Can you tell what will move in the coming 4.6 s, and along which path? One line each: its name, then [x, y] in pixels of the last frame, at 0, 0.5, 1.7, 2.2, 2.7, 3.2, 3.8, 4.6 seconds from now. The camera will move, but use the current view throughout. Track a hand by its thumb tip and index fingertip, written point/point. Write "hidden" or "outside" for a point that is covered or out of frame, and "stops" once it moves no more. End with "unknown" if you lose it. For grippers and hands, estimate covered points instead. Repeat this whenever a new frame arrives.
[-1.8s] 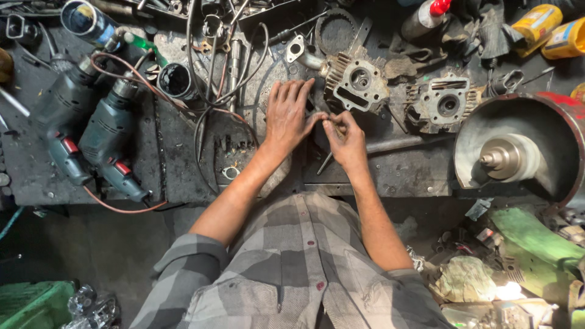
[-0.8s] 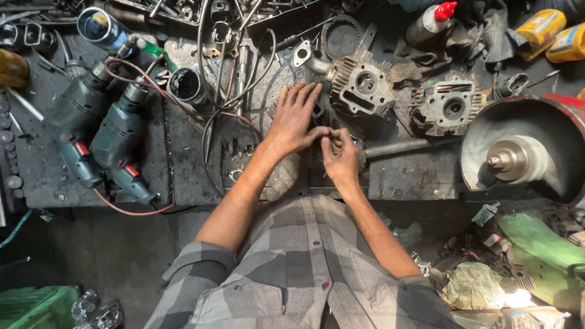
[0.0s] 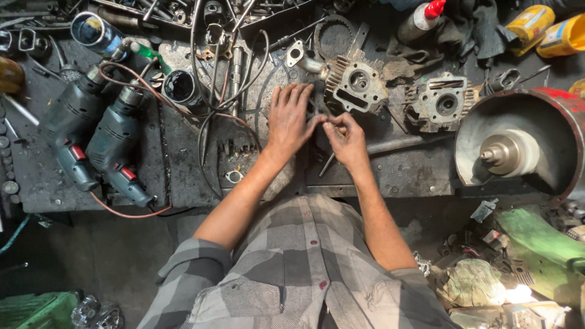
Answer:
finned engine cylinder block: [309, 107] [309, 107] [291, 113] stops
thin metal scraper blade: [338, 129] [339, 127] [322, 144] [309, 137] [322, 127] [314, 135] [317, 128] [313, 130]
left hand: [322, 119]/[308, 83] [324, 120]/[312, 90] [284, 147]/[282, 90] [272, 136]/[285, 93] [293, 143]/[276, 96] stops
right hand: [324, 126]/[328, 126] [325, 125]/[330, 126] [322, 147]/[322, 137] [304, 138]/[304, 131] [311, 130]/[312, 125] [307, 130]/[308, 127] [310, 129]/[311, 124] [309, 127]/[312, 122]

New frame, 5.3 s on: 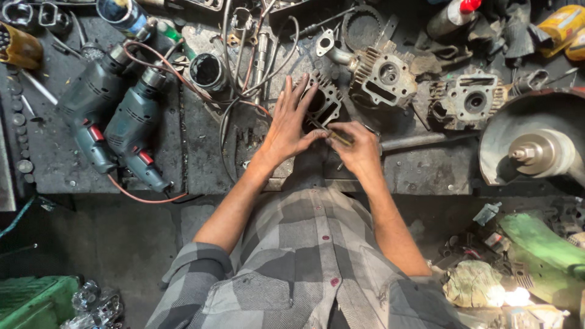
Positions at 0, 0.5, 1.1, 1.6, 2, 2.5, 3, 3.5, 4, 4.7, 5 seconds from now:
thin metal scraper blade: [336, 136] [340, 136] [341, 137] [343, 136] [350, 128] [346, 129] [352, 125] [356, 122] [352, 122] [355, 116] [355, 116]
left hand: [328, 137]/[312, 83] [330, 132]/[324, 83] [327, 127]/[327, 92] [325, 127]/[327, 93] [336, 115]/[326, 90] [334, 122]/[326, 87] [341, 116]/[325, 93] [343, 110]/[324, 95] [340, 116]/[324, 89] [342, 102]/[322, 92] [342, 106]/[324, 94]
right hand: [329, 139]/[333, 123] [329, 135]/[336, 129] [329, 134]/[336, 130] [331, 132]/[338, 130] [338, 124]/[347, 121] [334, 128]/[340, 125] [339, 121]/[344, 121] [342, 116]/[352, 117] [338, 119]/[342, 117] [343, 109]/[354, 112] [342, 111]/[348, 112]

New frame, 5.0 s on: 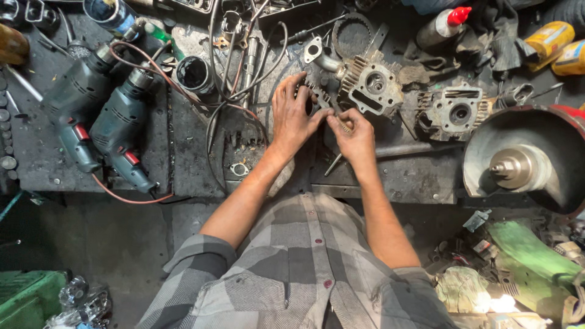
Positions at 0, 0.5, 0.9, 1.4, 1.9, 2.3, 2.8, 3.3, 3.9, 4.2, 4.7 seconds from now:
finned engine cylinder block: [310, 99] [310, 101] [309, 101] [311, 101] [309, 104] [309, 104] [304, 106] stops
thin metal scraper blade: [343, 123] [343, 125] [340, 129] [340, 119] [336, 126] [334, 117] [329, 150] [333, 140] [336, 129] [337, 131] [337, 126]
left hand: [330, 113]/[311, 101] [327, 114]/[310, 98] [326, 116]/[309, 100] [326, 110]/[308, 96] [324, 122]/[310, 100] [320, 110]/[307, 81] [323, 125]/[292, 85] [300, 145]/[296, 87] [322, 121]/[303, 94] stops
right hand: [329, 118]/[336, 119] [330, 122]/[339, 122] [326, 124]/[332, 127] [330, 117]/[339, 119] [323, 125]/[333, 123] [326, 117]/[337, 115] [327, 150]/[337, 143] [331, 142]/[337, 134] [322, 127]/[328, 125] [324, 129]/[333, 124] [325, 123]/[332, 124]

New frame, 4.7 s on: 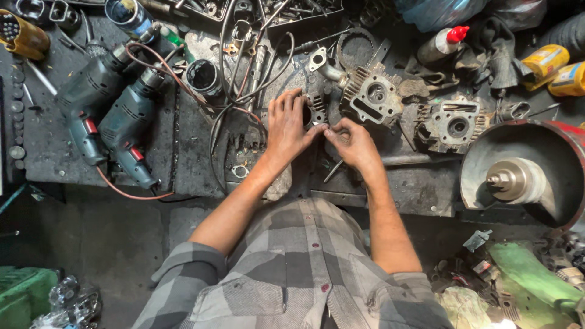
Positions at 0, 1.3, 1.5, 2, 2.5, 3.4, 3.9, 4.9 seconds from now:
thin metal scraper blade: [338, 133] [345, 147] [332, 146] [331, 146] [334, 143] [337, 140] [348, 141] [340, 139]
left hand: [325, 126]/[306, 101] [297, 145]/[301, 123] [282, 145]/[302, 116] [321, 136]/[312, 104] [324, 133]/[311, 106] [328, 129]/[312, 104] [320, 125]/[305, 95] [329, 130]/[315, 101]
right hand: [326, 130]/[333, 131] [340, 147]/[345, 141] [330, 149]/[336, 141] [321, 141]/[330, 137] [324, 136]/[333, 133] [326, 137]/[334, 134] [338, 136]/[344, 134] [329, 133]/[336, 131]

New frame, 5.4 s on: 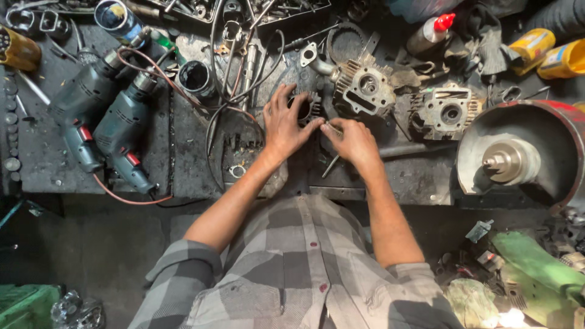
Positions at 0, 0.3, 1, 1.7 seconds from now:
thin metal scraper blade: [334, 130] [337, 127] [325, 146] [331, 140]
left hand: [322, 121]/[305, 96] [320, 126]/[288, 91] [319, 137]/[315, 102] [323, 127]/[312, 103]
right hand: [322, 125]/[330, 121] [330, 123]/[335, 120] [315, 142]/[322, 138] [323, 133]/[328, 133]

